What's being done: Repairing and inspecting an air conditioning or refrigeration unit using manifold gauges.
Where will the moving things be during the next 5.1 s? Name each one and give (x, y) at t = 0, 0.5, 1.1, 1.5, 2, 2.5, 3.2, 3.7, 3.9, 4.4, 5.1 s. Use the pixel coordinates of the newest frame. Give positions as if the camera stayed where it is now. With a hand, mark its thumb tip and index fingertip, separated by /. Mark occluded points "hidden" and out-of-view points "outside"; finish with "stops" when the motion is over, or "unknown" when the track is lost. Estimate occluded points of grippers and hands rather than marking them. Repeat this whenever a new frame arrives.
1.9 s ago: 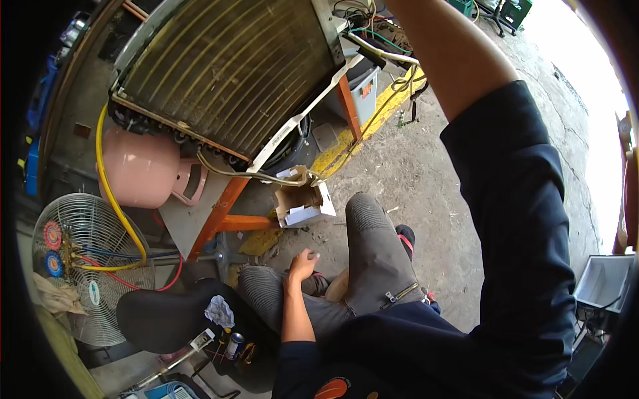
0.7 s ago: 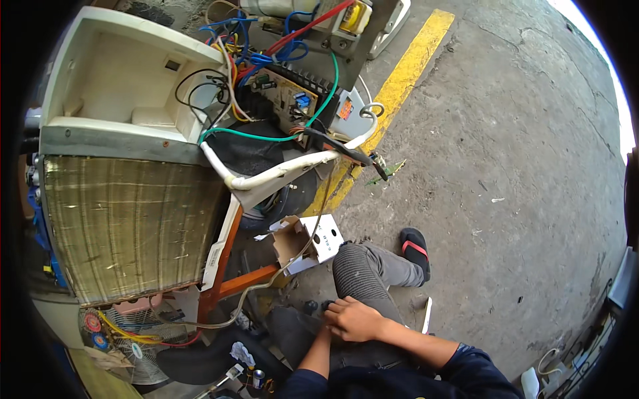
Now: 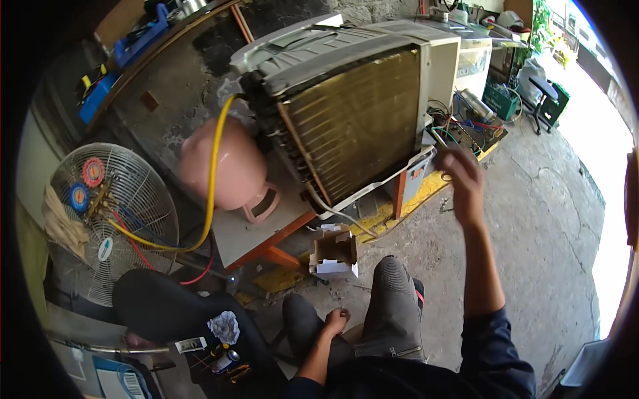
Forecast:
left hand: (349, 313)/(350, 311) (351, 307)/(351, 306) (353, 303)/(353, 304) (360, 298)/(360, 299) stops
right hand: (448, 160)/(438, 151) (436, 25)/(413, 42) (454, 32)/(439, 38) (450, 31)/(431, 34) (449, 31)/(429, 36) (450, 32)/(431, 37) (451, 30)/(430, 36) (453, 30)/(432, 37) (451, 30)/(430, 37) (450, 32)/(431, 39) (453, 33)/(437, 35)

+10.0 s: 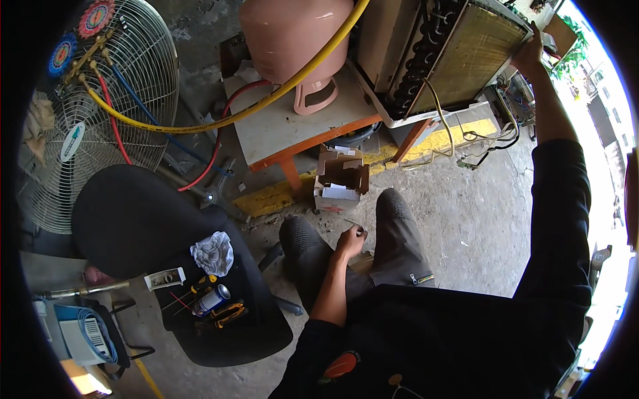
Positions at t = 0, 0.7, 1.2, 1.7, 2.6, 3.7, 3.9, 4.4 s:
brass manifold gauge set with red and blue dials: (88, 56) (88, 56) (88, 56) (88, 56) (91, 58) (91, 56) (89, 60) (82, 69)
left hand: (364, 233)/(361, 233) (364, 233)/(361, 233) (364, 234)/(361, 234) (289, 189)/(297, 191) (57, 88)/(66, 85) (58, 80)/(68, 81) (55, 86)/(65, 88) (54, 91)/(63, 97)

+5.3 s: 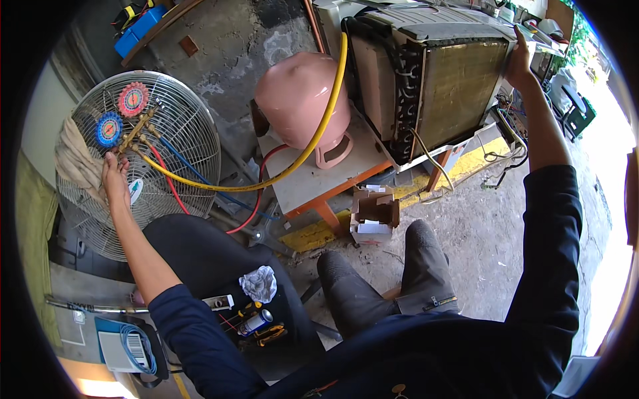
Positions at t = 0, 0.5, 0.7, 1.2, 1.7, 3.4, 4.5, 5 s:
left hand: (109, 153)/(116, 148) (109, 154)/(116, 147) (109, 153)/(116, 149) (193, 255)/(189, 244) (396, 278)/(393, 276) unknown

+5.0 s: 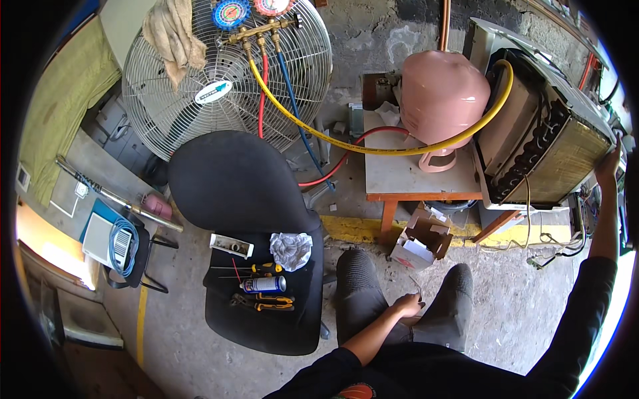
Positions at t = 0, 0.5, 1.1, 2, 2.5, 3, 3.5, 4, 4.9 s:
right hand: (611, 137)/(598, 129) (612, 137)/(600, 128) (619, 150)/(617, 139) (616, 134)/(597, 130) (615, 133)/(597, 128) (613, 133)/(595, 129) (615, 133)/(596, 129) (616, 133)/(596, 129) (601, 152)/(587, 144)

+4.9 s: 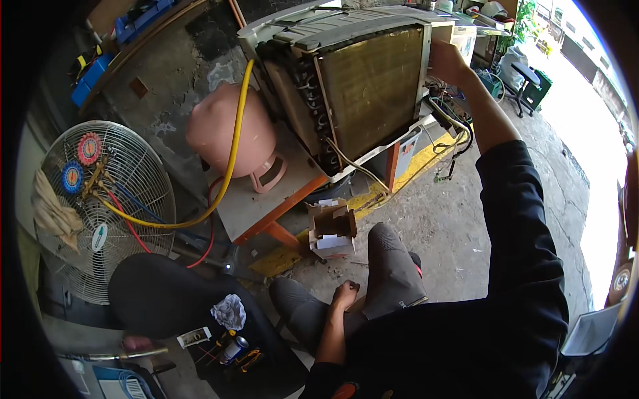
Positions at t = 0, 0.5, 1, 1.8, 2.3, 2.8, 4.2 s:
right hand: (434, 41)/(415, 46) (424, 37)/(404, 42) (436, 39)/(426, 40) (447, 24)/(433, 20) (454, 23)/(436, 25) (470, 37)/(457, 54) (406, 247)/(404, 248)

